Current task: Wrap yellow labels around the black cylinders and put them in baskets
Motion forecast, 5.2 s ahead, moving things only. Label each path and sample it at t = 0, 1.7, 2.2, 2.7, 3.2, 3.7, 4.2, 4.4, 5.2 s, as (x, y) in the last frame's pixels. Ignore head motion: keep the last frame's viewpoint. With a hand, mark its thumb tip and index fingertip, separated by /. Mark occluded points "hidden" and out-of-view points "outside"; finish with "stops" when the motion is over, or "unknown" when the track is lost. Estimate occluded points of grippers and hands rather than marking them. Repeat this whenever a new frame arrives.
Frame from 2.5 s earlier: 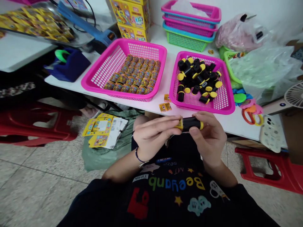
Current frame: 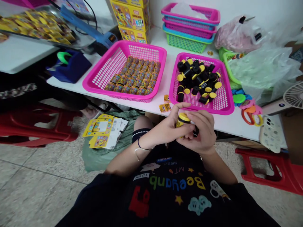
black cylinder with yellow cap: (183, 120) (177, 125) (133, 57) hidden hidden hidden hidden hidden hidden
yellow printed label sleeve: (180, 124) (174, 128) (131, 59) hidden hidden hidden hidden hidden hidden
black cylinder with yellow cap: (204, 100) (204, 100) (204, 100) (204, 100) (205, 99) (209, 115) (196, 118) (193, 120) (185, 123)
yellow printed label sleeve: hidden hidden hidden hidden (166, 107) (168, 111) (166, 123) (170, 120) (174, 127)
left hand: (195, 128)/(193, 107) (187, 131)/(186, 103) (139, 64)/(139, 63) unknown
right hand: (177, 130)/(184, 115) (175, 132)/(171, 130) (196, 123)/(200, 116) (215, 99)/(212, 92) (206, 103)/(199, 97) (207, 121)/(210, 114) (196, 124)/(199, 113) (193, 125)/(195, 113) (185, 127)/(185, 114)

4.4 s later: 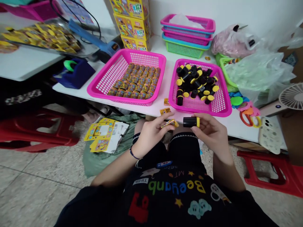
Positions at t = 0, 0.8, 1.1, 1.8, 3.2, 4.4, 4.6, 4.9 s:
black cylinder with yellow cap: (191, 122) (184, 125) (180, 132) (173, 121) (173, 136) hidden hidden hidden
yellow printed label sleeve: (169, 123) (173, 129) (171, 133) (170, 123) (170, 138) hidden hidden hidden
left hand: (174, 124)/(174, 118) (178, 134)/(181, 123) (183, 140)/(183, 127) (182, 127)/(177, 110) (181, 143)/(183, 114) unknown
right hand: (192, 127)/(193, 115) (184, 129)/(183, 116) (181, 138)/(178, 125) (171, 135)/(176, 119) (171, 145)/(167, 144) (193, 120)/(192, 115) (207, 99)/(207, 94) (206, 102)/(206, 95)

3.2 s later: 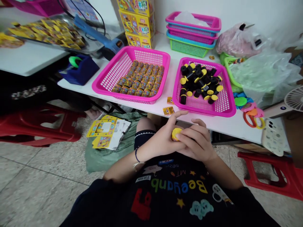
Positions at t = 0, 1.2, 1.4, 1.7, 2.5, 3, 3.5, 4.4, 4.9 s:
black cylinder with yellow cap: (212, 99) (212, 99) (212, 99) (210, 99) (199, 125) (196, 123) (187, 124) (178, 130) (174, 131)
yellow printed label sleeve: hidden hidden hidden hidden (168, 111) (177, 127) (175, 129) (172, 134) (171, 134)
right hand: (175, 144)/(172, 142) (197, 119)/(196, 114) (211, 99)/(211, 94) (210, 102)/(210, 95) (199, 130)/(201, 120) (194, 129)/(199, 114) (185, 129)/(186, 117) (180, 136)/(183, 131) (172, 138)/(174, 124)

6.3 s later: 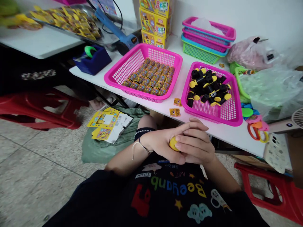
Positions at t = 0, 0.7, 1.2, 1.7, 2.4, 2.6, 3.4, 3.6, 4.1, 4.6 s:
black cylinder with yellow cap: (175, 144) (177, 136) (143, 61) hidden hidden hidden hidden hidden hidden hidden
yellow printed label sleeve: hidden (174, 139) (142, 63) hidden hidden hidden hidden hidden hidden hidden
black cylinder with yellow cap: (190, 102) (190, 102) (190, 102) (190, 102) (190, 102) (191, 101) (205, 127) (204, 132) (204, 134) (192, 136)
yellow printed label sleeve: hidden hidden hidden hidden (174, 113) (179, 112) (171, 114) (167, 114) (164, 121) (180, 137)
left hand: (186, 166)/(205, 130) (189, 154)/(196, 125) (147, 66)/(145, 64) (152, 57)/(152, 57) (169, 117)/(171, 122) (174, 113)/(175, 118) (176, 115)/(174, 115) (171, 116)/(171, 112) (166, 122)/(160, 110) (180, 142)/(178, 125)
right hand: (177, 147)/(170, 144) (182, 144)/(176, 142) (200, 133)/(200, 128) (215, 128)/(213, 124) (188, 103)/(189, 100) (187, 105)/(187, 101) (204, 131)/(208, 129) (204, 135)/(209, 133) (208, 136)/(210, 131) (198, 134)/(196, 138)

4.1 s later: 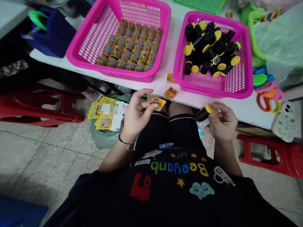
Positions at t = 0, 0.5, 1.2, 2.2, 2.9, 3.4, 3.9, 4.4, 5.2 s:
black cylinder with yellow cap: (204, 113) (188, 117) (181, 125) (180, 125) (176, 126) (173, 122) (173, 122) (169, 125) (175, 132)
yellow printed label sleeve: (157, 103) (176, 119) (169, 125) (171, 126) (175, 126) (172, 123) (172, 123) (172, 123) (173, 131)
left hand: (158, 104)/(150, 90) (177, 125)/(173, 106) (180, 134)/(163, 111) (181, 134)/(169, 109) (191, 131)/(184, 104) (187, 122)/(172, 90) (189, 128)/(181, 92) (189, 130)/(186, 126) (186, 138)/(187, 110)
right hand: (209, 115)/(211, 108) (195, 114)/(194, 119) (181, 131)/(187, 130) (183, 130)/(182, 115) (173, 132)/(175, 119) (175, 130)/(171, 120) (169, 129)/(170, 121) (173, 128)/(174, 108) (179, 135)/(177, 109)

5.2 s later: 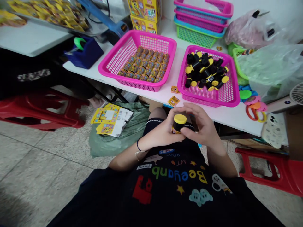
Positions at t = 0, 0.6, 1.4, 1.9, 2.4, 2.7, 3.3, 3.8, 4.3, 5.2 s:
black cylinder with yellow cap: (179, 122) (186, 120) (198, 114) (184, 121) (184, 123) (179, 124) (171, 122) (174, 125) (159, 60) hidden
yellow printed label sleeve: (176, 129) (177, 129) (178, 129) (175, 127) (175, 125) (174, 126) (168, 123) (163, 95) (159, 67) hidden
left hand: (186, 135)/(187, 112) (188, 135)/(184, 104) (187, 135)/(186, 107) (187, 132)/(182, 100) (187, 127)/(181, 100) (188, 129)/(181, 99) (185, 125)/(176, 99) (187, 133)/(184, 101) (164, 70)/(162, 56) (171, 45)/(173, 35)
right hand: (181, 130)/(180, 108) (186, 124)/(188, 116) (202, 121)/(203, 107) (184, 126)/(188, 119) (183, 129)/(187, 124) (181, 129)/(178, 127) (169, 140)/(168, 120) (173, 134)/(169, 131) (166, 135)/(165, 131) (167, 135)/(167, 135)

